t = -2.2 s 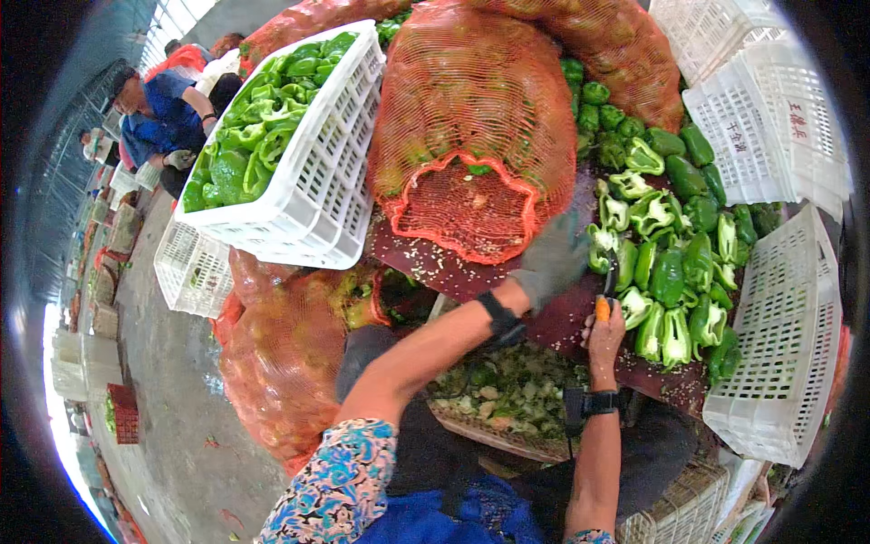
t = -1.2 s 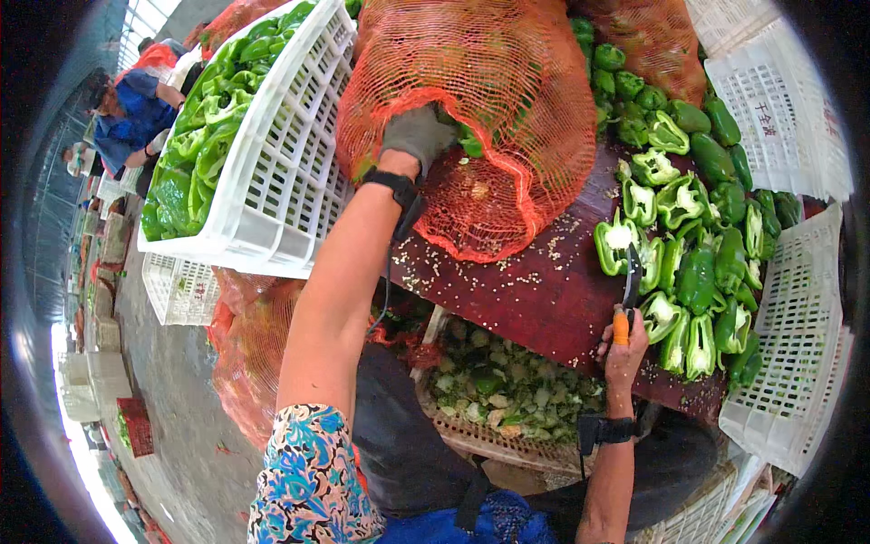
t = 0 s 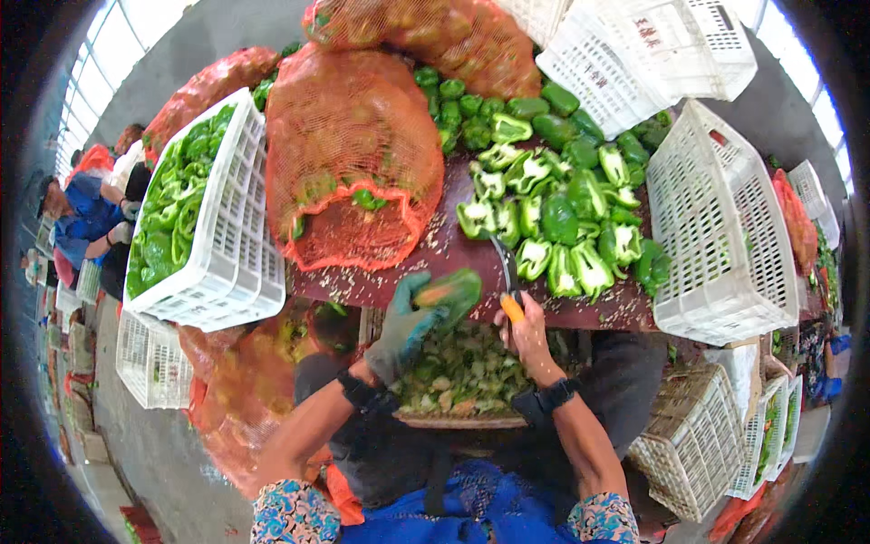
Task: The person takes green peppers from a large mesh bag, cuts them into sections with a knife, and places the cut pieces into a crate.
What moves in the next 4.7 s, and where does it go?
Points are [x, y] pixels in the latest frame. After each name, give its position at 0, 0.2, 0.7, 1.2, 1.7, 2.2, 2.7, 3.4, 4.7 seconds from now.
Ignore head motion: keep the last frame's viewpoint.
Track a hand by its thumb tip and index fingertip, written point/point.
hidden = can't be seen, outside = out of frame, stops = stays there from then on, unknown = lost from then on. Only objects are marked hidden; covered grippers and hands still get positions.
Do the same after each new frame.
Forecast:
curved knife with orange handle: [508, 286] [544, 292] [545, 291] [519, 302] [484, 305] [486, 304] [478, 313] [503, 291] [504, 282]
green pepper with reddish patch: [449, 292] [460, 282] [531, 80] stops
green bell pepper: hidden [342, 217] [359, 240] [376, 262] [458, 281] [462, 279] [461, 283] [461, 248] [434, 243]
green bell pepper: [367, 200] [367, 200] [367, 200] [367, 200] [367, 200] [367, 200] [367, 200] [367, 200] [376, 252]
left hand: [442, 310]/[428, 276] [456, 279]/[456, 259] [390, 271]/[381, 240] [361, 250]/[363, 238] [434, 267]/[424, 265] [459, 275]/[447, 265] [459, 282]/[448, 260] [465, 251]/[448, 235] [364, 244]/[380, 230]
right hand: [506, 296]/[502, 303] [537, 301]/[533, 308] [542, 299]/[537, 307] [516, 307]/[513, 313] [484, 323]/[486, 310] [485, 324]/[495, 310] [479, 328]/[483, 319] [504, 308]/[500, 303] [504, 297]/[500, 297]

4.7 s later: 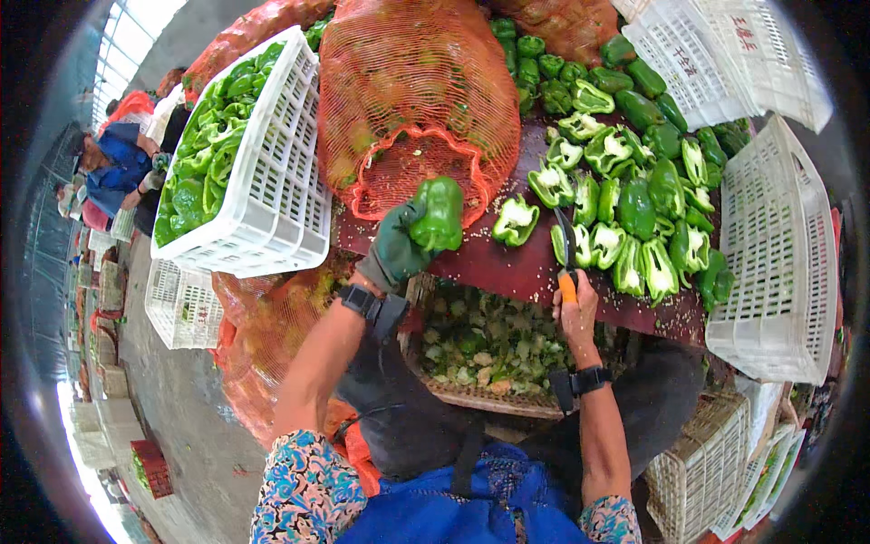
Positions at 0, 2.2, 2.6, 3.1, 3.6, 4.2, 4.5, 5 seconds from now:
curved knife with orange handle: [568, 265] [540, 289] [533, 283] [555, 258] [633, 194] [562, 257] [571, 266] [561, 257]
green bell pepper: [436, 214] [495, 251] [467, 244] [516, 244] [608, 160] hidden hidden hidden
green bell pepper: hidden hidden hidden hidden hidden [371, 137] [390, 155] [424, 187]
left hand: [424, 204]/[443, 188] [480, 247]/[487, 233] [454, 241]/[466, 229] [505, 253]/[481, 225] [583, 187]/[558, 147] [374, 149]/[352, 131] [395, 141]/[365, 124] [434, 193]/[410, 168]
right hand: [566, 281]/[562, 280] [542, 300]/[532, 309] [533, 305]/[535, 303] [548, 271]/[565, 260] [621, 205]/[639, 198] [548, 269]/[562, 259] [552, 274]/[564, 267] [546, 269]/[558, 260]

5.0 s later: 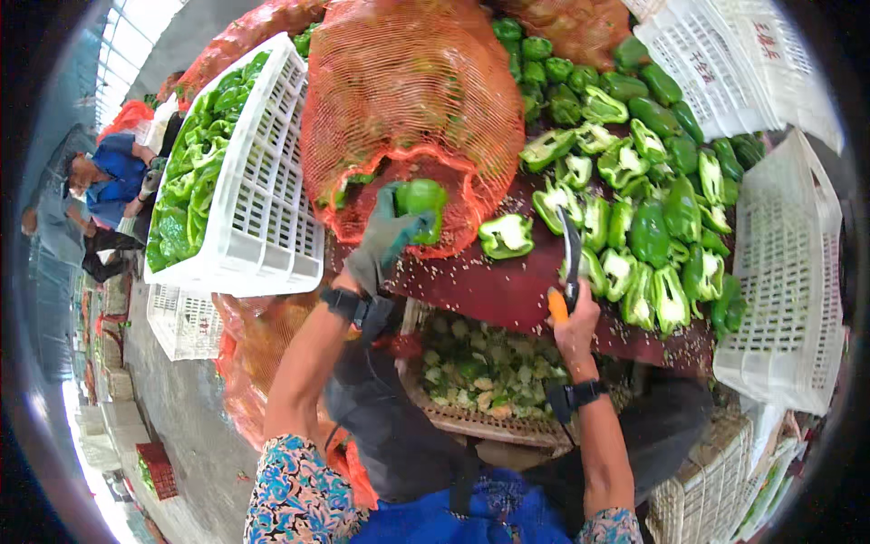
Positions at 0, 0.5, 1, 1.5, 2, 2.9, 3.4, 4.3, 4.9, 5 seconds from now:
curved knife with orange handle: [567, 283] [560, 307] [570, 323] [545, 316] [562, 306] [581, 302] [644, 305] [595, 292] stops
green bell pepper: [421, 208] [538, 286] [554, 289] [553, 284] [554, 279] [541, 289] [601, 282] hidden hidden hidden
green bell pepper: hidden [372, 180] [372, 180] [372, 180] [372, 180] [372, 180] [372, 180] [365, 179] [429, 229] [463, 251]
left hand: [431, 216]/[407, 186] [529, 284]/[519, 251] [546, 286]/[534, 259] [556, 279]/[535, 249] [556, 283]/[533, 248] [520, 280]/[506, 252] [575, 263]/[577, 236] [381, 179]/[353, 182] [404, 222]/[424, 212] [437, 244]/[448, 229]
right hand: [551, 296]/[564, 285] [552, 324]/[561, 312] [556, 342]/[575, 329] [543, 334]/[561, 323] [565, 325]/[562, 320] [574, 314]/[589, 305] [632, 305]/[650, 306] [581, 301]/[595, 294] [583, 298]/[592, 297] [576, 305]/[584, 303]

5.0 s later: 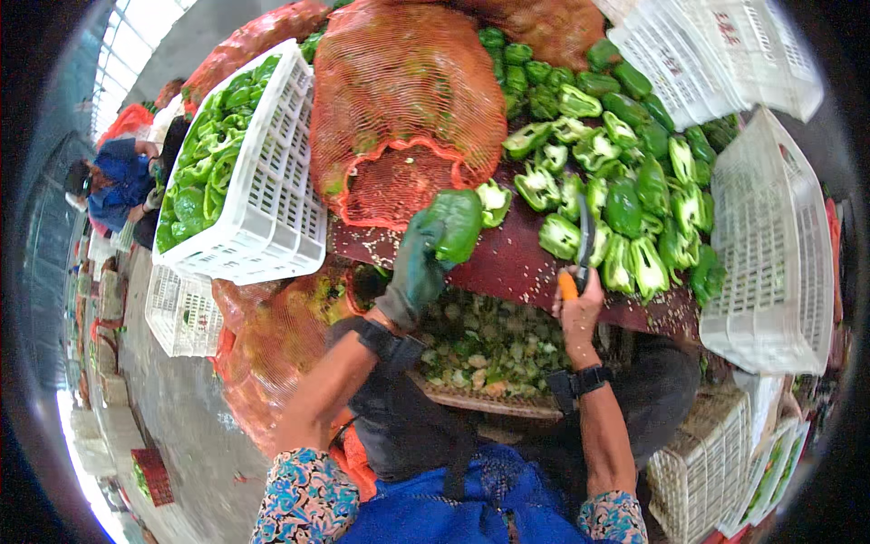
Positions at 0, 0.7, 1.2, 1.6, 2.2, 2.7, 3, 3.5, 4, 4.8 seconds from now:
curved knife with orange handle: [578, 268] [546, 278] [529, 292] [524, 287] [539, 305] [544, 267] [681, 232] [573, 272] [570, 279] [553, 267]
green bell pepper: [454, 224] [524, 261] [526, 260] [507, 255] [465, 259] [519, 249] [674, 201] hidden hidden hidden
green bell pepper: hidden [370, 170] [370, 170] [370, 170] [370, 170] [370, 170] [370, 170] [370, 170] [375, 159] [512, 257]
left hand: [431, 222]/[440, 211] [516, 269]/[493, 236] [522, 269]/[493, 239] [499, 255]/[491, 231] [455, 247]/[467, 240] [508, 265]/[483, 234] [668, 228]/[652, 187] [448, 222]/[450, 205] [391, 166]/[352, 158] [498, 248]/[513, 228]
right hand: [561, 278]/[567, 275] [545, 291]/[550, 290] [527, 311]/[539, 305] [528, 306]/[526, 299] [539, 309]/[556, 308] [535, 272]/[554, 265] [669, 236]/[691, 230] [567, 280]/[580, 274] [560, 287]/[572, 281] [542, 285]/[553, 277]

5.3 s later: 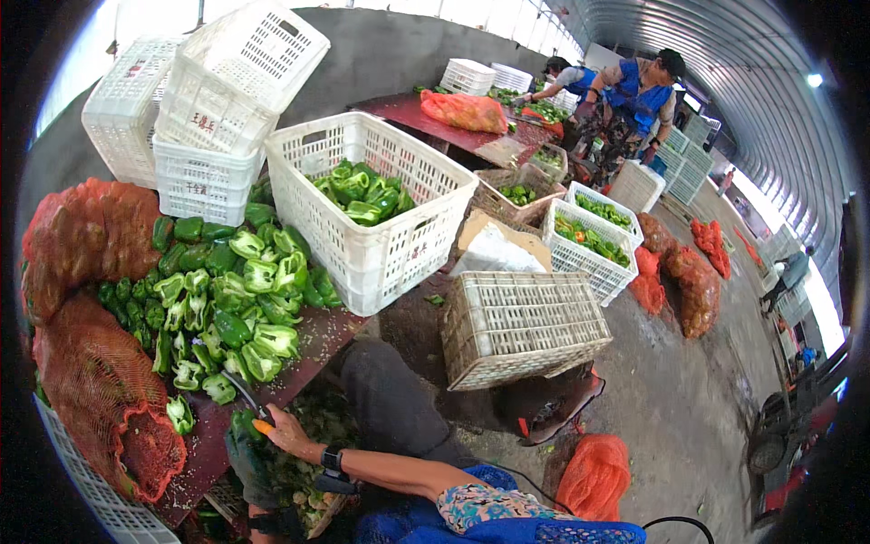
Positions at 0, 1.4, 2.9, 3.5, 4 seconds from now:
curved knife with orange handle: [254, 411] [271, 434] [266, 436] [242, 405] [242, 391]
green bell pepper: [245, 424] [238, 429] [215, 455] [226, 427] [214, 398]
left hand: [238, 435]/[238, 419] [240, 442]/[231, 434] [215, 454]/[221, 444] [226, 435]/[220, 427] [234, 412]/[213, 396]
right hand: [264, 426]/[265, 400] [285, 445]/[279, 432] [279, 445]/[276, 435] [245, 412]/[244, 397] [242, 396]/[244, 379]

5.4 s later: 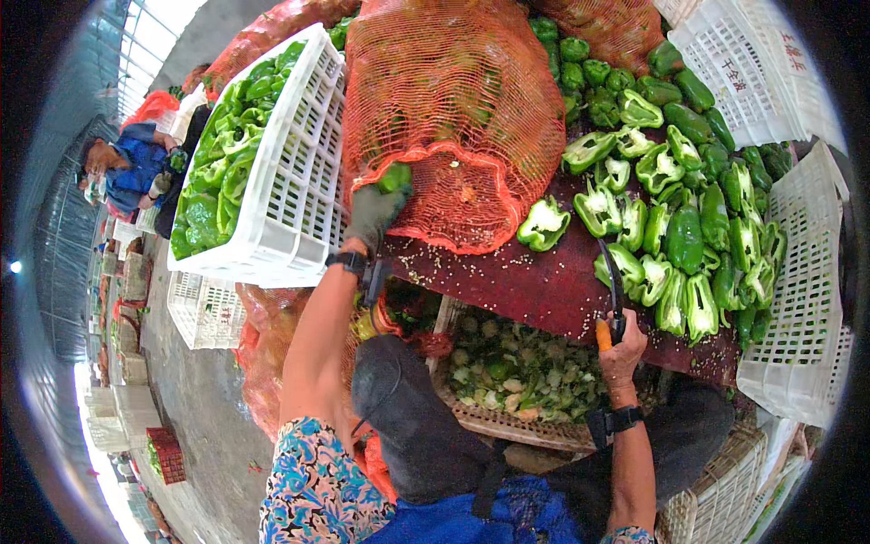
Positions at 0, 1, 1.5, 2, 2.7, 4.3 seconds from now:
curved knife with orange handle: [613, 313] [577, 312] [582, 314] [561, 317] [616, 316] [609, 296]
green bell pepper: [394, 178] [563, 281] [568, 280] [566, 279] [547, 271] hidden
left hand: [411, 193]/[393, 177] [556, 277]/[546, 248] [562, 281]/[543, 254] [569, 285]/[540, 248] [531, 272]/[524, 247] [424, 169]/[411, 154]
right hand: [601, 320]/[616, 311] [575, 331]/[584, 315] [577, 329]/[591, 321] [564, 325]/[579, 320] [608, 330]/[623, 322] [597, 306]/[612, 300]

